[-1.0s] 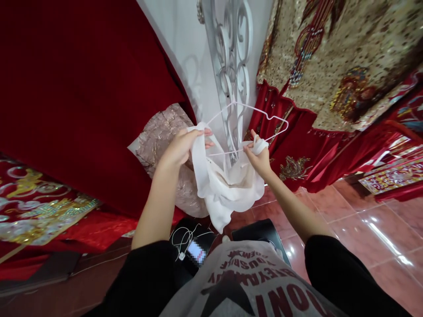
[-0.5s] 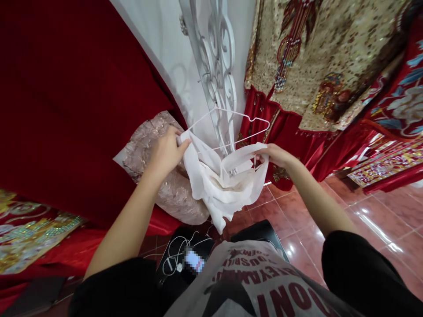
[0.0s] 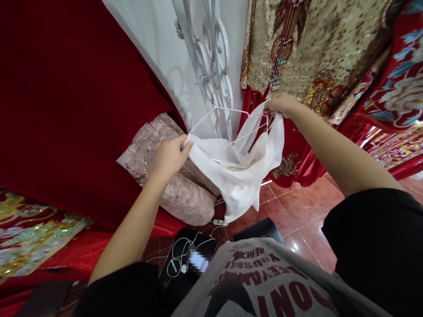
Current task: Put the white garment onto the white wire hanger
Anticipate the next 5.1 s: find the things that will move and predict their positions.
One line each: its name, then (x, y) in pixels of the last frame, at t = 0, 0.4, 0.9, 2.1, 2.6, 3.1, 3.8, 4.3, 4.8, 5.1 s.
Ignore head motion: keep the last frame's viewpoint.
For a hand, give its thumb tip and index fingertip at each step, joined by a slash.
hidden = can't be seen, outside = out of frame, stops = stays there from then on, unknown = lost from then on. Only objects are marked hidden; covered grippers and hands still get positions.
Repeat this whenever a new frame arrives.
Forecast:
white garment: (239, 172) (239, 173) (228, 176) (223, 177) (214, 189) (228, 182) (229, 178) (239, 173) (243, 182) (228, 190)
white wire hanger: (225, 130) (225, 129) (223, 129) (223, 132) (208, 135) (214, 135) (214, 136) (218, 135) (221, 130) (223, 127)
left hand: (191, 144)/(191, 148) (196, 149)/(195, 143) (206, 163)/(198, 162) (164, 137)/(166, 139) (169, 174)/(170, 175) (190, 152)/(199, 159) (194, 155)/(200, 163) (194, 151)/(199, 159) (208, 168)/(207, 166) (182, 175)/(188, 178)
right hand: (261, 111)/(263, 113) (250, 115)/(256, 113) (230, 150)/(225, 147) (229, 151)/(229, 155) (216, 156)/(216, 160) (232, 147)/(231, 142) (250, 133)/(253, 138) (271, 106)/(276, 110) (265, 144)/(257, 141) (233, 150)/(228, 142)

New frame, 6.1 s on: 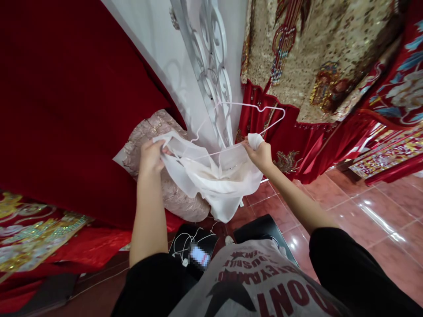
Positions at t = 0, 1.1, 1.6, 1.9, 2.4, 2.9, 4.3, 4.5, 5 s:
white garment: (218, 176) (241, 169) (242, 169) (242, 169) (232, 170) (227, 169) (219, 179) (224, 178) (225, 178)
white wire hanger: (228, 129) (229, 128) (227, 128) (231, 125) (225, 126) (223, 126) (210, 135) stops
left hand: (169, 142)/(166, 140) (193, 141)/(194, 145) (193, 142)/(194, 146) (196, 143)/(196, 149) (197, 143)/(197, 144) (200, 150)/(180, 136) (177, 156)/(185, 159) stops
right hand: (242, 144)/(243, 142) (275, 117)/(275, 119) (272, 110)/(274, 105) (273, 101)/(281, 98) (245, 111)/(252, 107) (222, 148)/(219, 148) (211, 155)/(208, 156) (241, 139)/(250, 126) (248, 134)/(254, 141)

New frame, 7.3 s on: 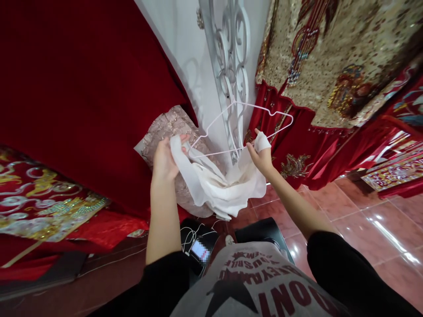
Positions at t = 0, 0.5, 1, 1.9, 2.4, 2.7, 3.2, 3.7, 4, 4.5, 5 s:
white garment: (223, 183) (231, 178) (250, 170) (244, 166) (237, 173) (238, 171) (236, 167) (231, 177) (234, 177) (241, 172) (240, 185)
white wire hanger: (239, 130) (238, 128) (242, 127) (238, 124) (236, 128) (237, 128) (238, 128) (230, 130) (230, 130) (232, 130) (236, 125)
left hand: (170, 136)/(182, 137) (206, 135)/(202, 142) (209, 136)/(204, 142) (206, 149)/(203, 143) (222, 159)/(221, 157) (225, 156)/(217, 154) (194, 127)/(192, 132) (177, 149)/(190, 161) (178, 148)/(191, 164) (175, 148)/(188, 164) (192, 167)/(194, 165)
right hand: (246, 144)/(252, 129) (245, 146)/(245, 140) (286, 122)/(292, 119) (252, 135)/(248, 132) (237, 147)/(238, 150) (237, 147)/(238, 151) (237, 146)/(238, 149) (238, 142)/(240, 143) (261, 128)/(266, 132) (282, 101)/(289, 111) (271, 136)/(276, 144)

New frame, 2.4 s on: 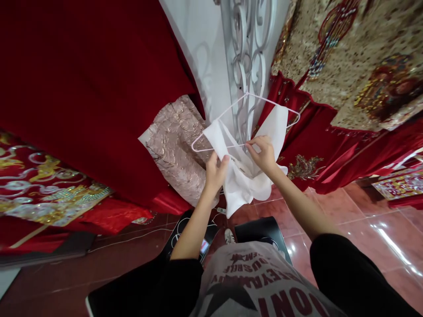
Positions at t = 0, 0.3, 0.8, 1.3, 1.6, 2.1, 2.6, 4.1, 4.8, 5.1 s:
white garment: (243, 172) (245, 170) (244, 166) (237, 176) (241, 176) (248, 171) (246, 184) (242, 177) (250, 165) (247, 165)
left hand: (229, 156)/(228, 153) (232, 153)/(224, 150) (201, 120)/(199, 125) (182, 143)/(195, 156) (184, 142)/(196, 159) (181, 141)/(193, 159) (197, 163)/(199, 160) (212, 127)/(205, 133) (219, 131)/(209, 142) (225, 130)/(211, 135)
right hand: (246, 144)/(246, 148) (245, 144)/(246, 148) (246, 143)/(246, 146) (247, 139)/(249, 140) (272, 125)/(278, 130) (300, 96)/(306, 108) (285, 135)/(288, 144) (284, 140)/(284, 139) (274, 109)/(279, 106) (270, 119)/(276, 115)

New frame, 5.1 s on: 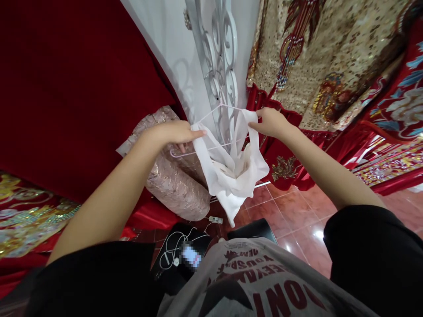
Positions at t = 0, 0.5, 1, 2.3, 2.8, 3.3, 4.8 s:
white garment: (231, 169) (224, 173) (232, 174) (227, 179) (230, 177) (237, 184) (223, 181)
white wire hanger: (221, 129) (223, 126) (230, 128) (223, 129) (221, 129) (228, 129) (229, 129)
left hand: (207, 138)/(194, 143) (203, 153)/(189, 144) (206, 150)/(203, 146) (185, 151)/(187, 168) (181, 156)/(176, 170) (196, 157)/(188, 171) (195, 141)/(195, 143)
right hand: (248, 126)/(254, 122) (229, 149)/(220, 141) (228, 152)/(221, 151) (232, 149)/(225, 144) (256, 125)/(258, 122) (261, 150)/(272, 148) (237, 149)/(235, 145)

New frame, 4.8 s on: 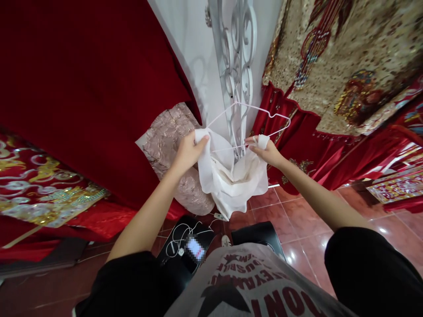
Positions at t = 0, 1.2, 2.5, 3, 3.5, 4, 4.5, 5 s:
white garment: (231, 179) (244, 169) (247, 171) (241, 172) (233, 170) (225, 175) (236, 178) (236, 179)
white wire hanger: (241, 128) (239, 125) (240, 129) (238, 128) (240, 125) (235, 131) (229, 132) (227, 131)
left hand: (206, 138)/(206, 140) (205, 134)/(206, 135) (206, 133)/(205, 136) (211, 136)/(208, 132) (204, 142)/(209, 137) (180, 149)/(182, 149) (193, 148)/(202, 162) (188, 142)/(192, 159)
right hand: (248, 148)/(246, 144) (282, 105)/(284, 111) (276, 115)/(276, 121) (265, 115)/(272, 121) (233, 150)/(228, 146) (230, 153)/(225, 153) (243, 143)/(241, 138) (267, 122)/(265, 127)

